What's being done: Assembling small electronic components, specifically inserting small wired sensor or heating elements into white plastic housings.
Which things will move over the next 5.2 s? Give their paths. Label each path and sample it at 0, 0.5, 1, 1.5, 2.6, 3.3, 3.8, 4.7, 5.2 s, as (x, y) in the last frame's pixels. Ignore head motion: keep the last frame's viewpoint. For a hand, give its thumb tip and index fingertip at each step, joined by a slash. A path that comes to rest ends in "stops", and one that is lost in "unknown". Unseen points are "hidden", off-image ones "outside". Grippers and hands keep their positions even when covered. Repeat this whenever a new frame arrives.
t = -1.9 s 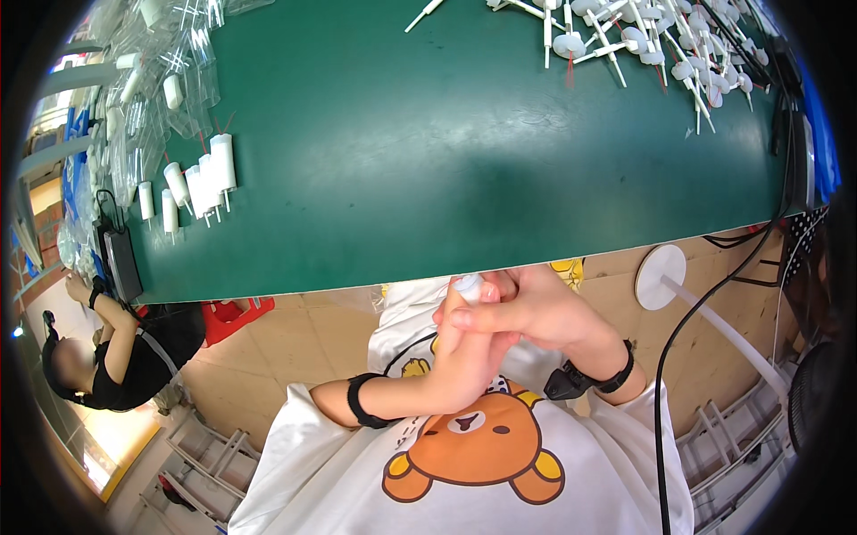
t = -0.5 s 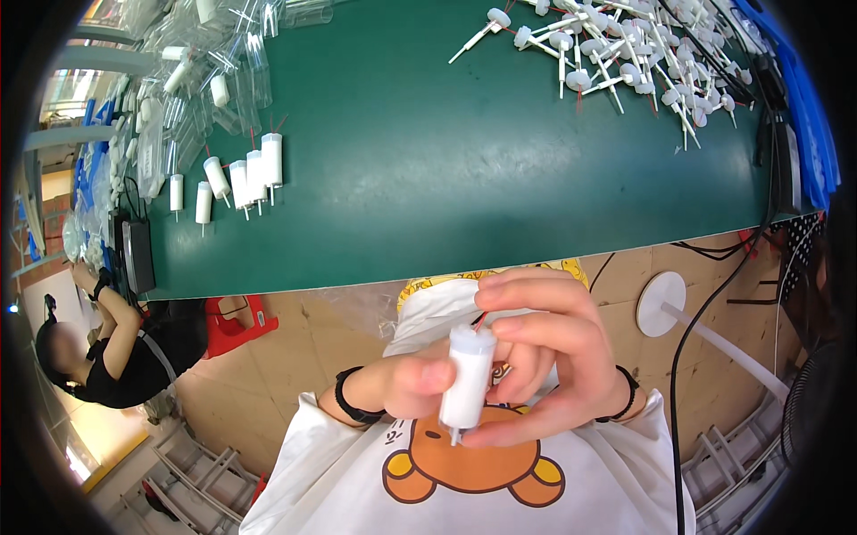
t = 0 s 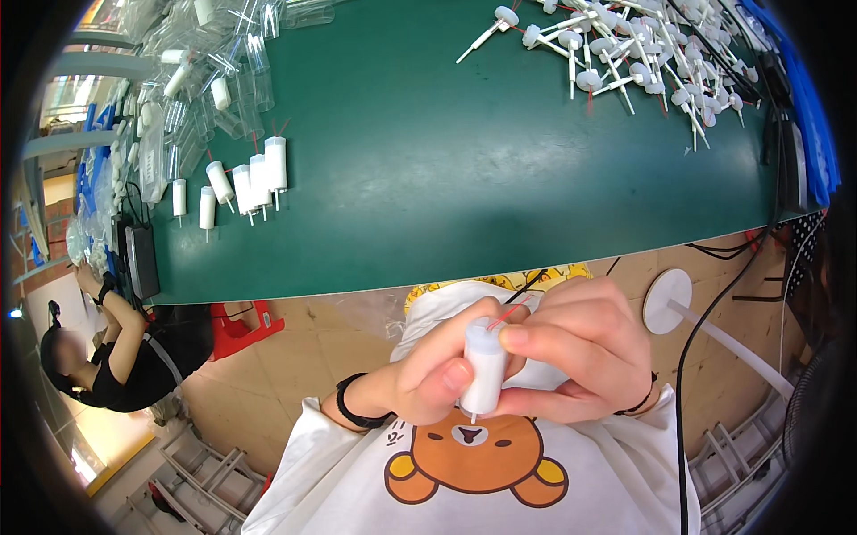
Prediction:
assembled white cartridge with red wires: (483, 368) (473, 326) (474, 355) (408, 267) (288, 172) stops
wired stem with round cap: (591, 82) (591, 82) (591, 82) (591, 82) (591, 82) (591, 82) (595, 113) hidden hidden
left hand: (448, 366)/(497, 362) (472, 351)/(497, 340) (441, 350)/(499, 371) (428, 283)/(430, 242) (304, 186)/(247, 160) (466, 218)/(470, 175) (471, 219)/(474, 188) (487, 216)/(467, 195) (487, 220)/(463, 191)
right hand: (499, 383)/(504, 337) (492, 366)/(515, 303) (477, 388)/(493, 308) (469, 310)/(473, 238) (473, 259)/(472, 235) (596, 114)/(598, 80) (602, 133)/(621, 105) outside outside

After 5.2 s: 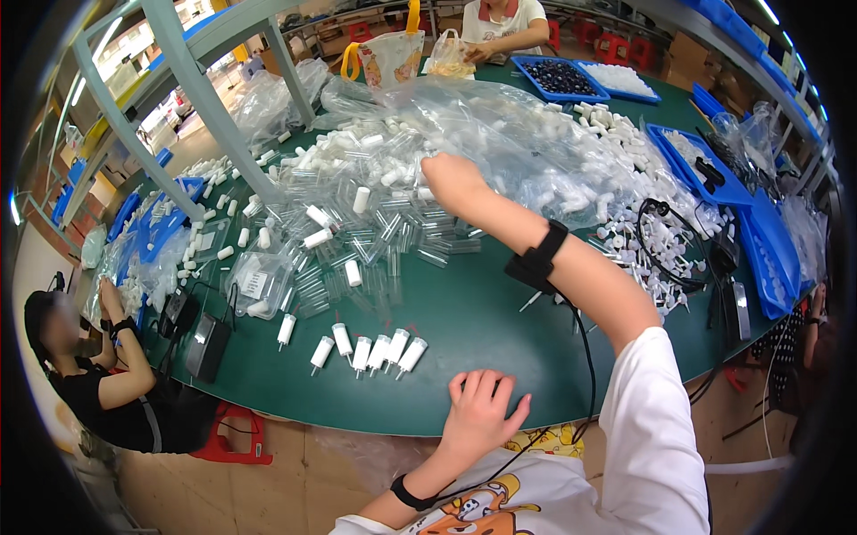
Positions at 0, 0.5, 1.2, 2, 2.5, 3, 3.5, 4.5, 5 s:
wired stem with round cap: hidden hidden (573, 372) (568, 363) (561, 372) (554, 370) (544, 370) (531, 384) (527, 379)
left hand: (523, 398)/(512, 382) (524, 392)/(513, 358) (507, 362)/(504, 351) (522, 370)/(527, 361) (522, 378)/(531, 368) (517, 376)/(523, 365) (512, 368)/(512, 357) (507, 370)/(509, 357) (501, 371)/(502, 362)
right hand: (438, 183)/(434, 182) (533, 384)/(534, 364) (581, 375)/(570, 356) (576, 359)/(556, 351) (566, 368)/(554, 355) (561, 363)/(546, 357) (552, 368)/(542, 362) (529, 379)/(530, 373) (529, 383)/(529, 370)

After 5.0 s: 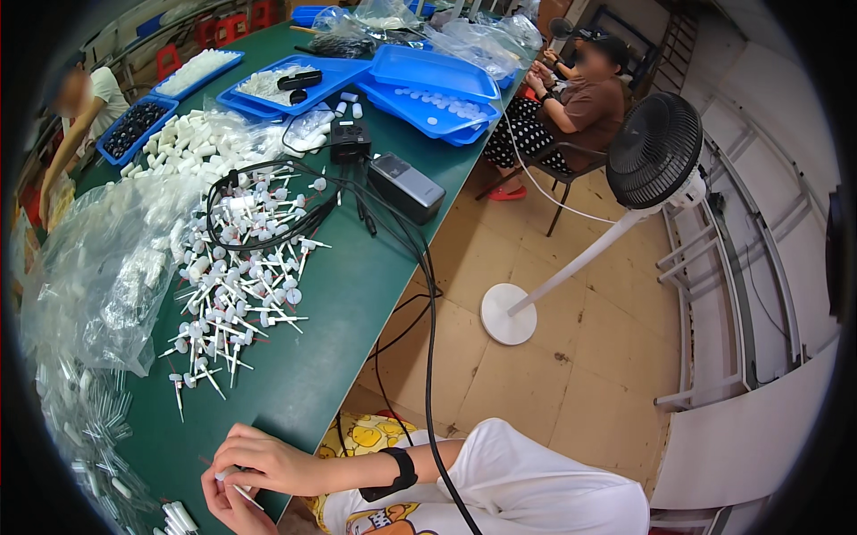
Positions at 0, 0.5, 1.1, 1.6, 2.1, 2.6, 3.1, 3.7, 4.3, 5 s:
wired stem with round cap: (229, 480) (228, 478) (230, 481) (226, 475) (225, 471) (227, 470) (226, 470) (226, 471) (232, 466) (237, 445)
white cylindrical sleeve: hidden hidden hidden hidden (220, 482) hidden hidden hidden (237, 472) (242, 457)
left hand: (226, 476)/(223, 466) (221, 474)/(223, 465) (224, 475)/(230, 468) (221, 475)/(226, 465) (218, 473)/(217, 462) (229, 474)/(224, 466) (233, 472)/(223, 467) (232, 472)/(218, 467) (246, 474)/(227, 466) (251, 468)/(231, 450)
right hand: (234, 482)/(224, 470) (232, 481)/(223, 467) (233, 483)/(225, 470) (232, 481)/(225, 466) (235, 482)/(227, 464) (238, 482)/(228, 462) (239, 481)/(228, 463) (236, 478)/(230, 462) (243, 463)/(228, 457) (250, 453)/(236, 425)

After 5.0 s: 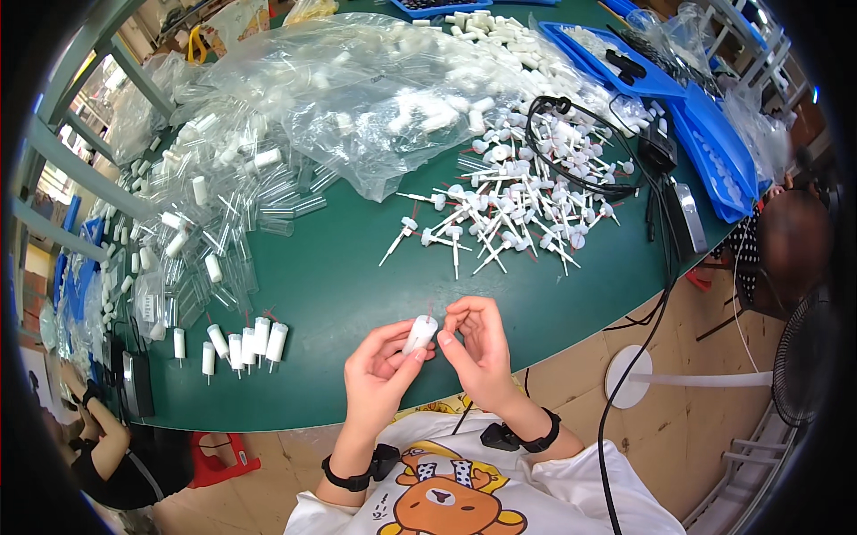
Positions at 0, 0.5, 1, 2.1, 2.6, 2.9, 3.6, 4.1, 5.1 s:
wired stem with round cap: (426, 324) (433, 331) (495, 228) (433, 142) (414, 151) (393, 372) (411, 366) (447, 339) (435, 355)
white cylindrical sleeve: (419, 337) (425, 340) (492, 238) hidden hidden hidden (424, 374) (444, 347) (426, 363)
clear plastic tube housing: hidden hidden hidden hidden hidden (410, 326) (372, 344) (394, 360) hidden
left hand: (420, 352)/(413, 323) (416, 359)/(413, 334) (415, 350)/(415, 332) (398, 344)/(399, 329) (390, 340)/(392, 323) (352, 337)/(378, 314) (355, 334)/(362, 307) (392, 357)/(401, 341) (414, 367)/(403, 348)
right hand: (438, 340)/(450, 307) (421, 351)/(419, 306) (475, 242)/(466, 236) (425, 151)/(441, 151) (411, 169)/(426, 159) (412, 402)/(413, 372) (418, 397)/(413, 365) (434, 364)/(435, 343) (420, 379)/(425, 362)

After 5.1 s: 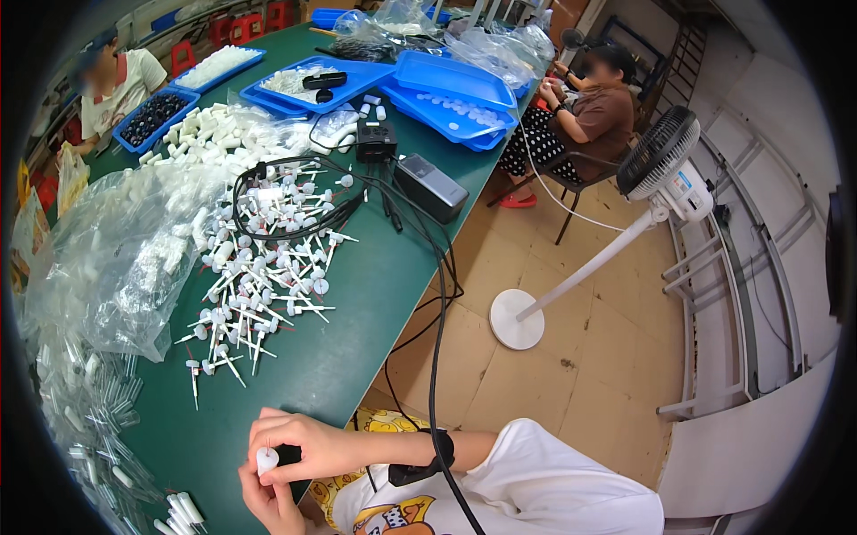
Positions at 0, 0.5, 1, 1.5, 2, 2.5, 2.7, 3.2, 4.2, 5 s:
wired stem with round cap: (266, 457) (274, 462) (281, 468) (257, 443) (252, 450) (259, 451) (258, 457) (248, 464) (330, 487) (333, 493)
clear plastic tube housing: hidden hidden hidden (259, 459) (261, 466) (262, 473) (263, 475) (264, 482) hidden hidden
left hand: (275, 471)/(265, 460) (289, 467)/(275, 465) (297, 470)/(279, 467) (259, 463)/(267, 448) (245, 463)/(269, 445) (257, 463)/(278, 448) (255, 465)/(268, 446) (241, 461)/(262, 451) (331, 487)/(350, 501) (330, 484)/(350, 503)
right hand: (270, 481)/(266, 466) (280, 482)/(274, 469) (275, 488)/(264, 475) (276, 460)/(257, 435) (268, 458)/(249, 446) (273, 463)/(256, 449) (275, 465)/(258, 455) (262, 458)/(252, 462) (360, 527)/(332, 497) (343, 522)/(342, 510)

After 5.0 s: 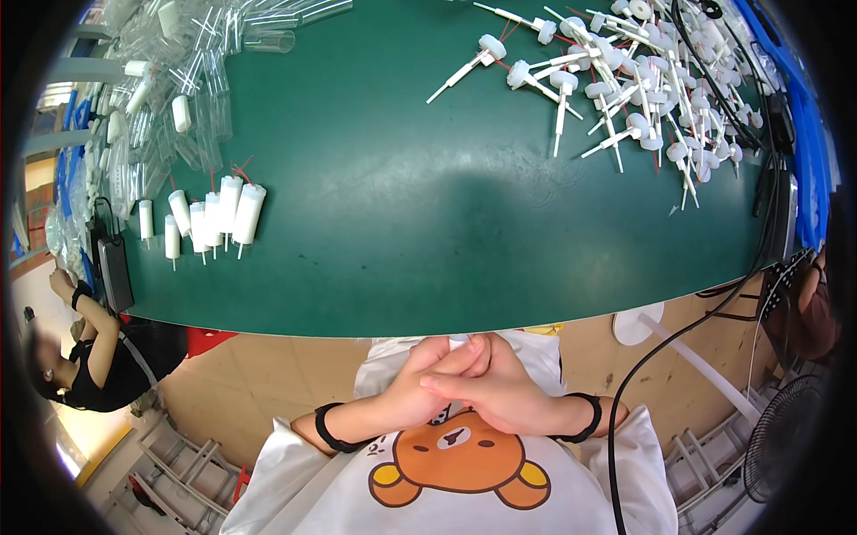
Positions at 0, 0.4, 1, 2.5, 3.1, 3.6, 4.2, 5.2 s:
wired stem with round cap: (458, 340) (459, 340) (464, 340) (463, 335) (455, 329) (450, 326) (428, 333) (421, 341)
white cylindrical sleeve: hidden hidden (463, 355) hidden hidden hidden (430, 356) (409, 356)
clear plastic tube housing: hidden hidden (462, 357) hidden hidden hidden (430, 358) (408, 357)
left hand: (474, 334)/(466, 370) (474, 335)/(469, 371) (480, 356)/(487, 337) (475, 340)/(490, 341) (467, 336)/(480, 342) (454, 340)/(469, 345) (411, 343)/(449, 360) (428, 360)/(420, 358)
right hand: (431, 380)/(436, 355) (439, 388)/(442, 363) (444, 398)/(444, 325) (459, 359)/(448, 327) (439, 353)/(426, 333) (428, 340)/(435, 344) (409, 387)/(414, 337) (444, 454)/(468, 442)

